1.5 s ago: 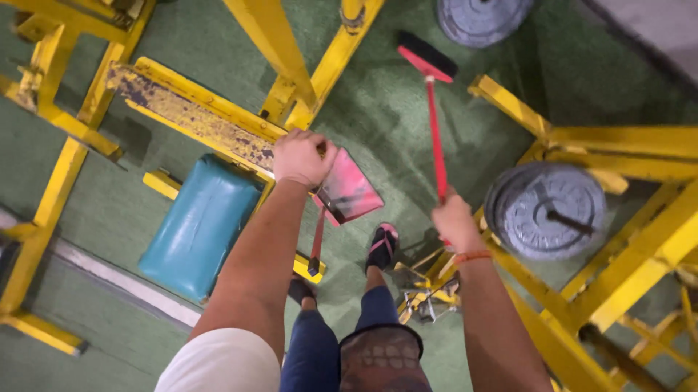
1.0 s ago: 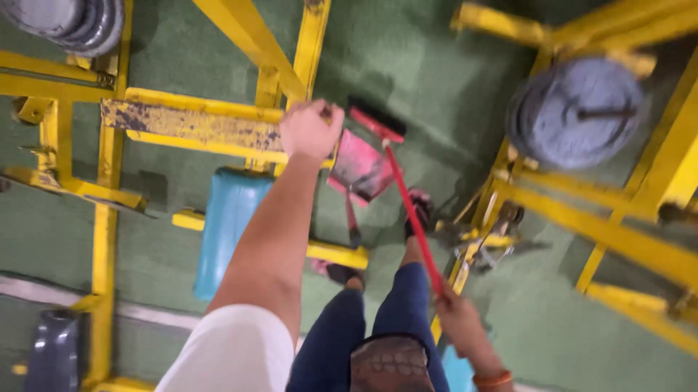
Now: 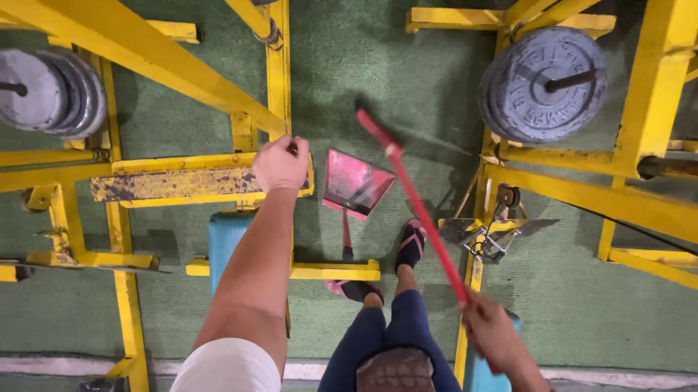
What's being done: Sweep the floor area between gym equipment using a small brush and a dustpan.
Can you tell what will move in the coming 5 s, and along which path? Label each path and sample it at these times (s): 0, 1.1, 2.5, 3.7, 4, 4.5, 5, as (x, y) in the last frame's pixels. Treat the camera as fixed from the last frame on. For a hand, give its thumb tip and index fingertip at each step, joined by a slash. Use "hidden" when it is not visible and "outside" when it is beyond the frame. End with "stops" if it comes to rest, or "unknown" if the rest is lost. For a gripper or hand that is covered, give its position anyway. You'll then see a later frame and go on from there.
red broom with black bristles: (411, 192) (478, 164) (445, 240) (488, 167) (426, 238) (479, 249) (389, 312)
pink long-handled dustpan: (354, 184) (354, 184) (355, 186) (352, 185) (351, 185) (352, 199) (352, 206)
left hand: (297, 138)/(292, 151) (375, 212)/(371, 203) (367, 247)/(366, 230) (368, 242)/(370, 233) (361, 244)/(365, 233) (338, 278)/(345, 266) (352, 279)/(345, 263)
right hand: (463, 302)/(460, 288) (471, 243)/(472, 236) (510, 316)/(497, 307) (500, 234)/(496, 235) (463, 317)/(458, 302) (491, 328)/(488, 327) (411, 388)/(410, 379)

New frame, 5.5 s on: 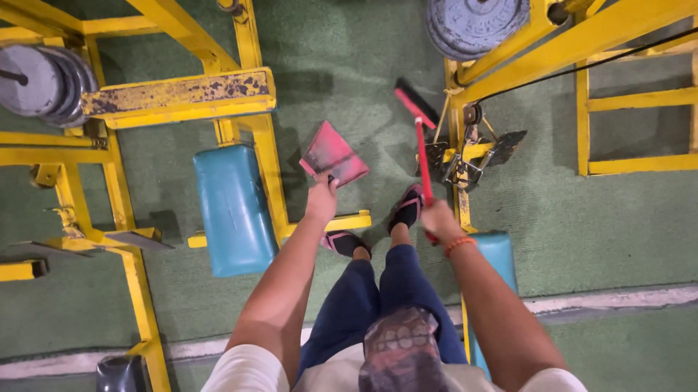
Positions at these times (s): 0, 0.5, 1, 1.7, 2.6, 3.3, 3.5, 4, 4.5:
red broom with black bristles: (422, 150) (369, 210) (441, 108) (426, 171) (370, 174) (342, 112) (336, 52) (312, 108) (337, 95)
pink long-handled dustpan: (333, 157) (334, 156) (335, 152) (342, 162) (314, 195) (302, 194) (294, 187) (289, 178) (297, 186)
left hand: (336, 181)/(332, 175) (338, 182)/(333, 177) (340, 184)/(333, 185) (360, 194)/(346, 190) (319, 218)/(313, 223) (305, 227)/(303, 223) (301, 217)/(293, 215) (304, 217)/(292, 226) (313, 217)/(300, 219)
right hand: (418, 216)/(421, 221) (416, 263)/(410, 264) (449, 177)/(453, 183) (502, 199)/(491, 200) (407, 225)/(416, 226) (403, 128)/(411, 133) (379, 63)/(391, 73) (360, 149)/(365, 142) (396, 89)/(395, 88)

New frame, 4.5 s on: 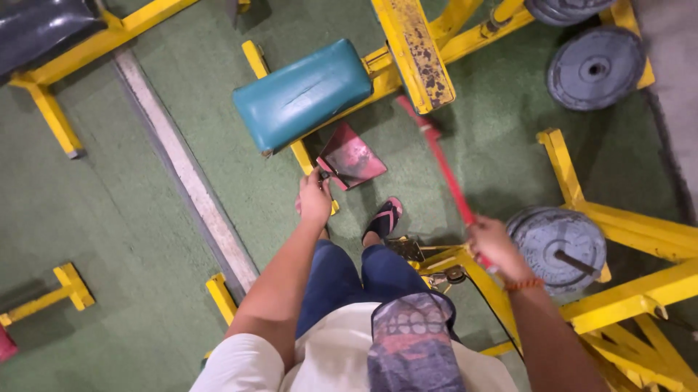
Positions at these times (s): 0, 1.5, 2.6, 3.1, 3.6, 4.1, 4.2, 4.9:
red broom with black bristles: (445, 169) (385, 184) (357, 207) (376, 223) (369, 223) (369, 224) (373, 226) (373, 204)
pink long-handled dustpan: (350, 158) (342, 165) (322, 178) (323, 179) (315, 185) (319, 181) (318, 184) (345, 226)
left hand: (326, 183)/(320, 170) (327, 199)/(323, 167) (313, 209)/(317, 176) (317, 208)/(323, 180) (300, 218)/(304, 204) (311, 215)/(307, 208) (313, 222)/(312, 211) (339, 241)/(338, 235)
right hand: (466, 222)/(465, 218) (394, 237)/(400, 241) (376, 255)/(373, 255) (390, 276)/(388, 273) (378, 278)/(377, 277) (376, 291)/(377, 283) (383, 289)/(383, 279) (423, 261)/(421, 241)

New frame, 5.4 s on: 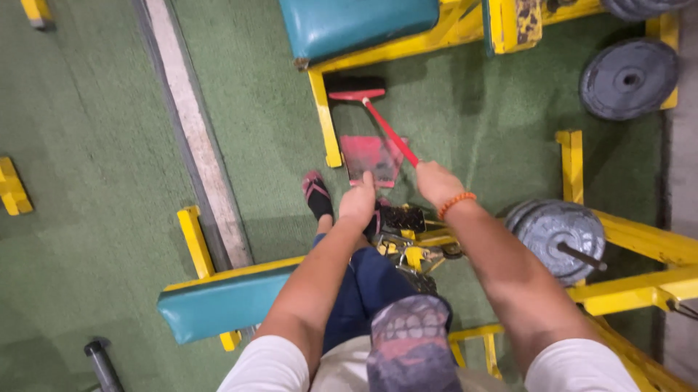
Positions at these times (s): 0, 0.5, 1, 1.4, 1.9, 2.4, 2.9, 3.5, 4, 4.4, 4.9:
red broom with black bristles: (385, 126) (424, 158) (405, 173) (421, 143) (397, 171) (424, 136) (403, 194) (410, 242) (393, 235) (385, 227) (375, 233)
pink long-handled dustpan: (371, 160) (371, 165) (374, 164) (372, 170) (374, 171) (374, 175) (376, 179) (372, 184) (364, 185) (365, 196) (358, 199)
left hand: (363, 191)/(365, 184) (368, 190)/(364, 175) (365, 190)/(362, 178) (363, 205)/(360, 196) (361, 202)/(363, 189) (360, 209)/(363, 192) (367, 206)/(363, 196) (352, 203)/(349, 193) (338, 202)/(340, 195) (332, 221)/(339, 213) (323, 236)/(331, 229)
right hand: (422, 180)/(421, 178) (485, 208)/(489, 211) (452, 229)/(449, 222) (474, 203)/(473, 207) (439, 235)/(438, 234) (475, 207)/(474, 213) (451, 261)/(447, 247) (445, 327)/(439, 309) (386, 316)/(390, 312) (369, 292)/(372, 289) (348, 302)/(354, 293)

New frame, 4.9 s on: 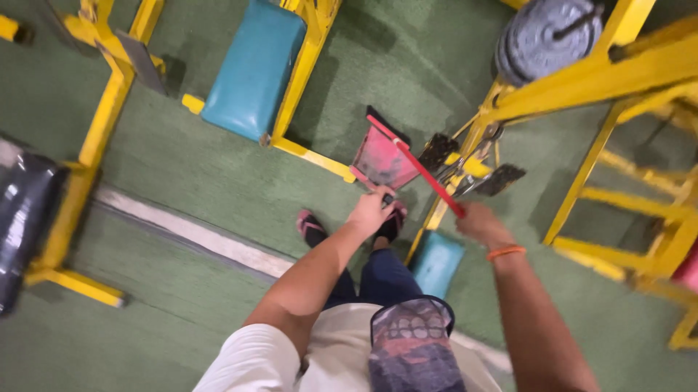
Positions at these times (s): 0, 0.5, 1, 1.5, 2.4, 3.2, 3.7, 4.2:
red broom with black bristles: (420, 168) (411, 192) (374, 172) (404, 199) (423, 224) (427, 232) (423, 232) (370, 270)
pink long-handled dustpan: (384, 160) (372, 189) (366, 217) (368, 218) (370, 225) (371, 227) (374, 227) (355, 233)
left hand: (392, 206)/(391, 197) (373, 242)/(377, 229) (361, 249)/(363, 238) (365, 258)/(362, 247) (365, 259)/(360, 244) (375, 248)/(366, 243) (371, 257)/(359, 243) (339, 254)/(333, 253)
right hand: (457, 226)/(455, 218) (447, 259)/(444, 247) (419, 221)/(414, 221) (448, 256)/(435, 243) (443, 280)/(441, 270) (447, 289)/(449, 280) (437, 298)/(439, 278) (351, 338)/(371, 318)

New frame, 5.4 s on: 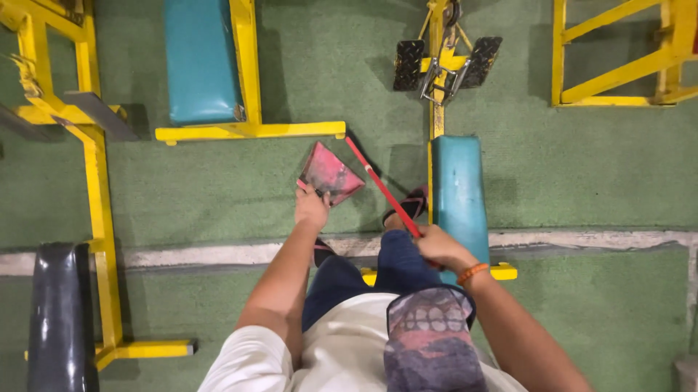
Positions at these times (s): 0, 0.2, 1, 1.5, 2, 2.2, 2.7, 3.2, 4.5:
red broom with black bristles: (385, 192) (373, 199) (354, 206) (361, 202) (347, 203) (343, 210) (361, 237) (409, 223) (394, 202)
pink long-handled dustpan: (329, 175) (325, 180) (325, 184) (339, 185) (330, 185) (326, 190) (323, 196) (337, 195) (335, 188)
left hand: (329, 195)/(310, 188) (329, 209)/(313, 187) (321, 234)/(322, 196) (321, 235)/(321, 196) (313, 234)/(319, 195) (304, 234)/(312, 195) (303, 243)/(310, 203) (306, 242)/(311, 201) (320, 237)/(320, 198)
right hand: (415, 243)/(411, 247) (402, 248)/(398, 250) (366, 257)/(364, 265) (367, 248)/(365, 250) (343, 256)/(343, 257) (335, 260)/(336, 262) (359, 303)/(364, 291) (388, 263)/(387, 267) (423, 243)/(415, 240)

